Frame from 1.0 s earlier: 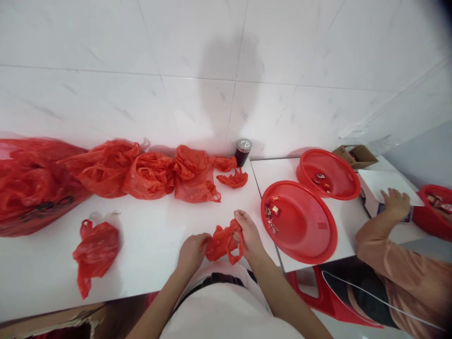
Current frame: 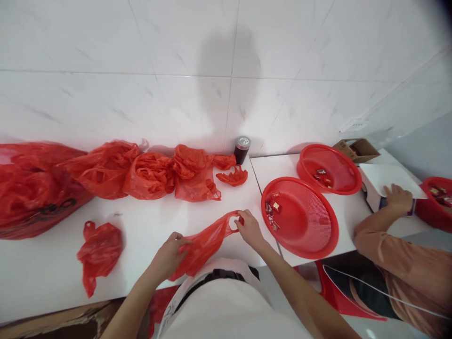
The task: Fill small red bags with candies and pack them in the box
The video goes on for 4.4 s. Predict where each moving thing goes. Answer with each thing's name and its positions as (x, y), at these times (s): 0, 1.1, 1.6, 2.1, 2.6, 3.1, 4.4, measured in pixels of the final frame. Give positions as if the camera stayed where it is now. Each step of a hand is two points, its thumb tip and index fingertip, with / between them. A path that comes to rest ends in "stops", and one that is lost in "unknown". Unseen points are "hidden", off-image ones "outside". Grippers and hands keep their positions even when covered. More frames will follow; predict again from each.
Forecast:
small red plastic bag: (205, 245) (240, 236) (242, 238) (245, 238) (241, 231) (226, 242) (202, 256)
handful of wrapped candies: (273, 214) (273, 214) (275, 205) (272, 195) (279, 198) (231, 234) hidden
left hand: (182, 250)/(191, 243) (212, 240)/(217, 214) (214, 244)/(220, 218) (216, 240)/(221, 215) (223, 236)/(223, 211) (200, 242)/(199, 227) (202, 244)/(210, 257)
right hand: (237, 221)/(234, 215) (268, 216)/(268, 197) (273, 227)/(266, 213) (273, 196)/(267, 194) (262, 207)/(258, 206) (251, 240)/(246, 235) (217, 274)/(213, 270)

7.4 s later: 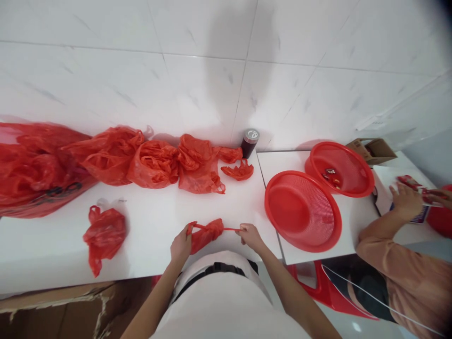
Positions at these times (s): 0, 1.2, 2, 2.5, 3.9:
small red plastic bag: (206, 235) (214, 235) (62, 271) (65, 265) (65, 265)
small red plastic bag: (238, 171) (238, 171) (238, 171) (237, 174) (216, 223)
left hand: (192, 229)/(196, 224) (214, 237)/(212, 237) (62, 245)/(57, 246) (201, 219)/(201, 211) (191, 240)/(198, 239)
right hand: (237, 233)/(245, 236) (228, 217)/(233, 218) (253, 198)/(254, 200) (238, 180)/(236, 176) (242, 224)/(237, 218)

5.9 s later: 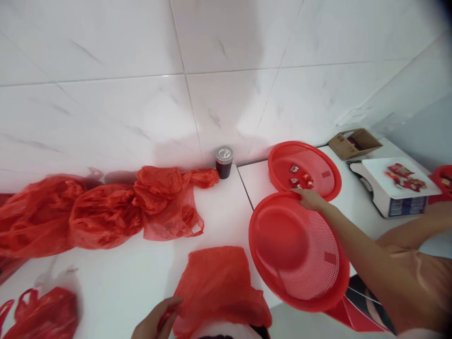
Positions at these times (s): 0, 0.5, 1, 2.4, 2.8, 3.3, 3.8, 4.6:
small red plastic bag: hidden hidden hidden (219, 306) (212, 295) (220, 291) (205, 296) (207, 299)
red plastic basket: (299, 250) (335, 296) (345, 306) (337, 190) stops
red plastic basket: (304, 171) (276, 193) (266, 209) (259, 210) stops
handful of wrapped candies: (299, 178) (272, 192) (258, 206) (243, 205) (237, 213) (235, 196) (214, 285) (190, 292)
right hand: (299, 201)/(291, 189) (307, 229)/(287, 226) (316, 243)/(293, 241) (245, 200)/(251, 187) (236, 229)/(229, 213) (230, 198)/(230, 197) (206, 265)/(197, 263) (244, 220)/(248, 206)

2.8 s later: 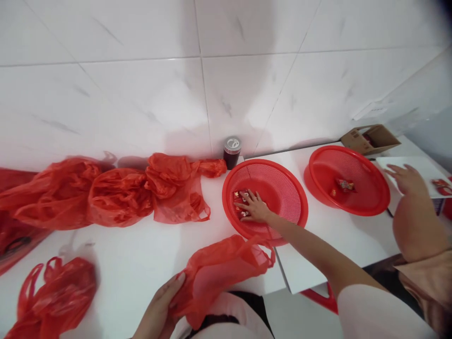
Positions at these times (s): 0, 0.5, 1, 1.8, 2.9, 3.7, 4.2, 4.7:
small red plastic bag: (219, 271) (226, 268) (213, 271) (215, 273) (200, 284) outside outside outside
handful of wrapped candies: (242, 202) (242, 186) (219, 264) (198, 268) (198, 275) outside hidden hidden
few wrapped candies: hidden hidden (246, 199) (246, 199) (214, 276) hidden hidden hidden
left hand: (189, 273)/(196, 273) (193, 269)/(199, 272) (191, 258)/(198, 265) (179, 277)/(178, 258) (167, 305)/(174, 315) outside outside outside
right hand: (240, 218)/(235, 202) (236, 188)/(236, 187) (213, 246)/(204, 244) (250, 209)/(254, 197) (226, 277)/(215, 270) (287, 321)/(282, 292) unknown

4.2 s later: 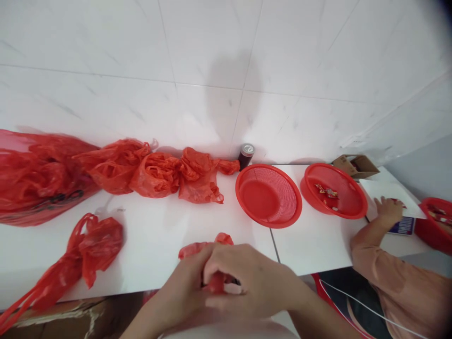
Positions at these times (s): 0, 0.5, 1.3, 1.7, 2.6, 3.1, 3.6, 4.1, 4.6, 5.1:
small red plastic bag: (208, 254) (209, 256) (208, 258) (216, 247) (203, 259) (207, 245) (128, 266) (35, 269) (42, 264) (42, 264)
left hand: (223, 290)/(227, 267) (213, 261)/(219, 273) (204, 262)/(216, 239) (185, 269)/(200, 278) (179, 247)/(182, 273) (181, 254)/(176, 237) (123, 255)/(120, 254) (32, 272)/(21, 271) (205, 230)/(208, 225) (198, 219)/(200, 216)
right hand: (214, 305)/(214, 292) (227, 287)/(218, 287) (216, 245)/(217, 251) (239, 219)/(240, 226) (226, 222)/(228, 232) (212, 228)/(220, 235) (222, 223)/(225, 223) (232, 228)/(234, 232) (235, 174)/(232, 174) (242, 156)/(239, 154)

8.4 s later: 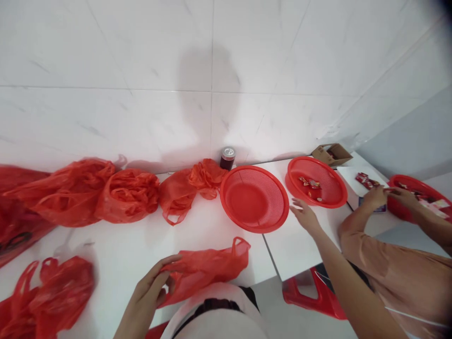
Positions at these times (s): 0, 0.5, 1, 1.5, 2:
small red plastic bag: (205, 268) (223, 248) (235, 242) (203, 273) (198, 265)
red plastic basket: (316, 183) (317, 174) (317, 164) (229, 214) (247, 215)
handful of wrapped candies: (310, 185) (310, 177) (311, 167) (227, 214) (256, 204)
left hand: (172, 267)/(179, 257) (217, 222)/(218, 219) (247, 213)/(250, 210) (179, 258)/(171, 276) (192, 261)/(193, 250)

